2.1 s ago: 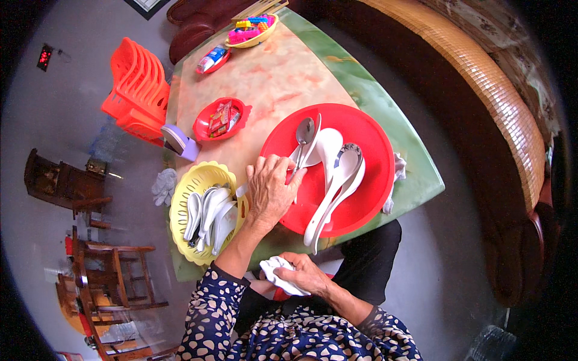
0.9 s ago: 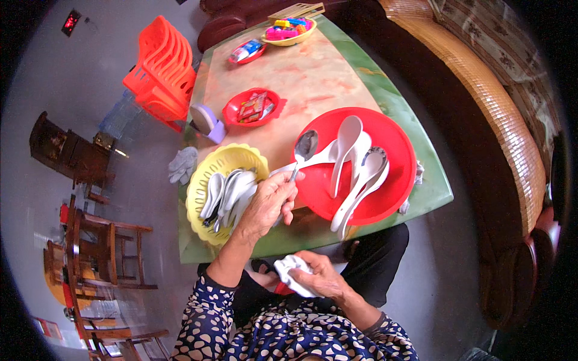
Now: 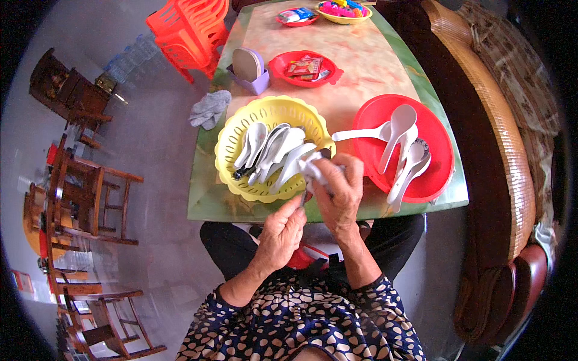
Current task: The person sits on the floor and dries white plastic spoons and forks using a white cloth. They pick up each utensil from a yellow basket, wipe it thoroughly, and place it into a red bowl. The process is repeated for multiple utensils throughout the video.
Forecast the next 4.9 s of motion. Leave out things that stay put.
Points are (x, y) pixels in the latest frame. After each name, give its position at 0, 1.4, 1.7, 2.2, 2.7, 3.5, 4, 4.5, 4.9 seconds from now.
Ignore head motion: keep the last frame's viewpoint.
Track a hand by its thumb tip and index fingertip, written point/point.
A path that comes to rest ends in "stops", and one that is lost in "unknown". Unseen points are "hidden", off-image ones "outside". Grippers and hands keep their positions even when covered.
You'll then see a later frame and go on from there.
white cloth: (316, 171) (330, 177) (323, 194) (330, 176) (322, 178) (319, 183) (319, 204) (306, 239) (297, 217)
metal spoon: (312, 179) (312, 191) (322, 179) (311, 185) (308, 193) (305, 172) (320, 175) (291, 193) (292, 193)
left hand: (302, 210)/(308, 193) (305, 215)/(310, 217) (306, 212)/(313, 211) (302, 204)/(304, 188) (300, 210)/(309, 207) (301, 206)/(309, 211) (272, 194)/(281, 188) (273, 164)/(279, 170) (280, 176)/(287, 179)
right hand: (319, 179)/(320, 163) (324, 169)/(320, 160) (316, 183)/(312, 175) (334, 163)/(334, 161) (317, 173)/(315, 161) (313, 172)/(307, 166) (310, 193)/(300, 191) (293, 230)/(289, 234) (287, 207)/(280, 209)

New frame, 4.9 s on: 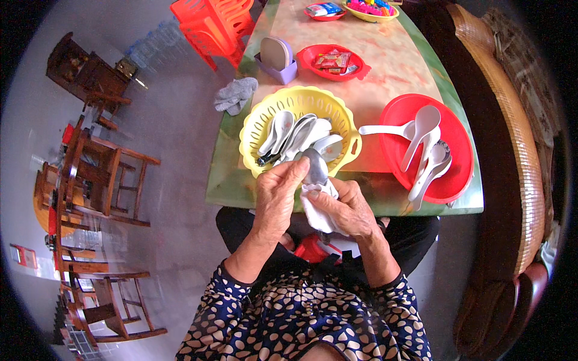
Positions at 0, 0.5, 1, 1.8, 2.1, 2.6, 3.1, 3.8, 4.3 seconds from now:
white cloth: (320, 208) (320, 233) (313, 243) (318, 172) (312, 181) (321, 207) (312, 246) (309, 242) (319, 236)
metal spoon: (317, 182) (300, 171) (275, 181) (316, 227) (314, 218) (319, 202) (293, 199) (294, 199) (302, 175)
left hand: (306, 164)/(313, 168) (279, 140)/(285, 134) (255, 141)/(282, 135) (295, 174)/(320, 165) (292, 164)/(320, 159) (310, 170)/(323, 177) (282, 148)/(302, 166) (290, 149)/(304, 170) (306, 187)/(314, 196)
right hand: (311, 196)/(304, 197) (314, 226)/(317, 222) (314, 240)/(318, 230) (323, 180)/(329, 164) (310, 194)/(318, 183) (310, 209)/(309, 201) (299, 246)/(298, 243) (295, 244)/(294, 240) (309, 236)/(306, 231)

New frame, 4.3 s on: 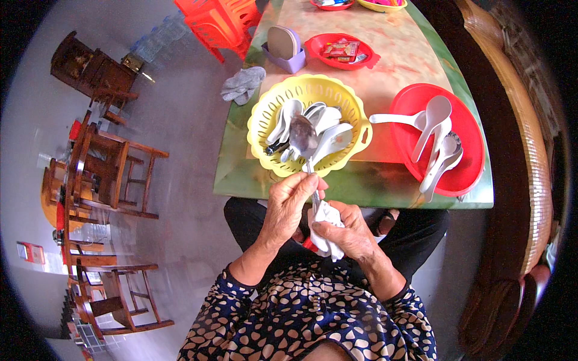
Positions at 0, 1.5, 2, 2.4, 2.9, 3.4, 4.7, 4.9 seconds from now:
white cloth: (327, 227) (327, 204) (372, 176) (340, 193) (331, 206) (343, 193) (331, 224) (343, 215)
metal spoon: (309, 164) (313, 215) (311, 206) (319, 216) (321, 199) (325, 206) (270, 131) (276, 116)
left hand: (313, 176)/(322, 185) (308, 226)/(295, 229) (309, 221)/(300, 234) (323, 224)/(317, 238) (321, 214)/(321, 225) (326, 218)/(322, 232) (278, 143)/(281, 140) (282, 130)/(278, 133)
right hand: (316, 227)/(314, 222) (333, 207)/(323, 191) (365, 171)/(361, 165) (336, 181)/(333, 165) (327, 192)/(315, 192) (340, 178)/(335, 169) (319, 225)/(318, 225) (334, 211)/(334, 213)

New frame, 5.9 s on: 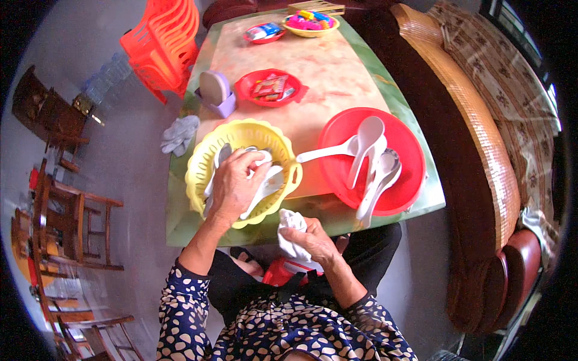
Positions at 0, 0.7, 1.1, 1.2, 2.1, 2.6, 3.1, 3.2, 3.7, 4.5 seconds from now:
white cloth: (293, 235) (288, 246) (287, 241) (294, 248) (323, 169) (281, 190) (276, 201) (267, 213) (272, 197) (275, 194)
white plastic rice paddle: (365, 144) (366, 137) (357, 131) (345, 134) (297, 204) (285, 193) (278, 194) (279, 196) (265, 181) (267, 185)
left hand: (267, 166)/(263, 160) (351, 165)/(348, 151) (340, 151)/(337, 145) (326, 154)/(327, 153) (284, 234)/(290, 225) (274, 232)/(278, 215) (258, 222)/(276, 219) (257, 222)/(275, 220) (244, 203)/(272, 188) (263, 214)/(270, 206)
right hand: (283, 231)/(282, 233) (277, 236)/(269, 236) (280, 241)/(276, 227) (288, 249)/(287, 228) (318, 166)/(322, 147) (285, 213)/(277, 191) (283, 216)/(277, 190) (277, 227)/(266, 206) (269, 210)/(268, 184) (280, 202)/(272, 182)

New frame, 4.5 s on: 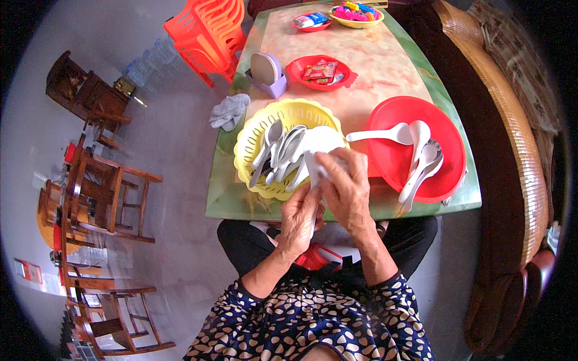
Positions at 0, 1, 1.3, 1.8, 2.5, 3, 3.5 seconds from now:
white cloth: (325, 169) (309, 183) (334, 152) (310, 190) (308, 188) (308, 234) (303, 216)
white plastic rice paddle: (318, 160) (312, 173) (314, 181) (311, 174) (309, 166) (293, 168) (276, 161)
left hand: (311, 188)/(318, 183) (302, 204)/(316, 212) (309, 208)/(320, 215) (300, 202)/(315, 206) (282, 186)/(311, 181) (283, 175)/(303, 172) (268, 170)/(285, 164)
right hand: (329, 178)/(324, 156) (314, 194)/(305, 171) (329, 165)/(329, 140) (316, 201)/(313, 177) (312, 204)/(307, 178) (313, 239)/(303, 218) (306, 227)/(299, 205)

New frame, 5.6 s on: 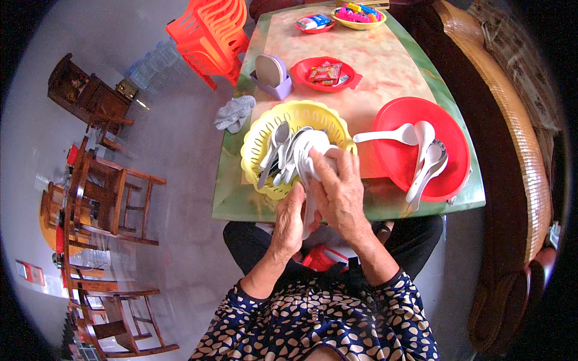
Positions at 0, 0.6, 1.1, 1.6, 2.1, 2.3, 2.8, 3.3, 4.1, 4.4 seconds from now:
white cloth: (316, 166) (307, 213) (312, 217) (309, 237) (334, 235) (338, 224) (343, 212) (344, 225) (341, 219) (375, 216)
white plastic rice paddle: (312, 164) (292, 164) (295, 167) (285, 166) (280, 127) (284, 130) stops
white plastic soup ladle: (424, 141) (424, 141) (424, 141) (424, 141) (424, 141) (424, 141) (424, 141) (420, 141) (412, 138) (369, 131)
left hand: (293, 185)/(309, 182) (286, 173)/(300, 166) (294, 175)/(301, 161) (282, 167)/(289, 157) (272, 137)/(269, 126) (278, 141)/(274, 125) (365, 146)/(364, 136) (417, 159)/(410, 147) (407, 146)/(404, 142) (363, 143)/(367, 140)
right hand: (318, 180)/(318, 155) (308, 228)/(311, 209) (303, 210)/(309, 213) (305, 237)/(310, 235) (329, 231)/(334, 227) (335, 220)/(339, 219) (342, 207)/(341, 207) (339, 213)/(335, 200) (339, 217)/(343, 213) (371, 216)/(378, 194)

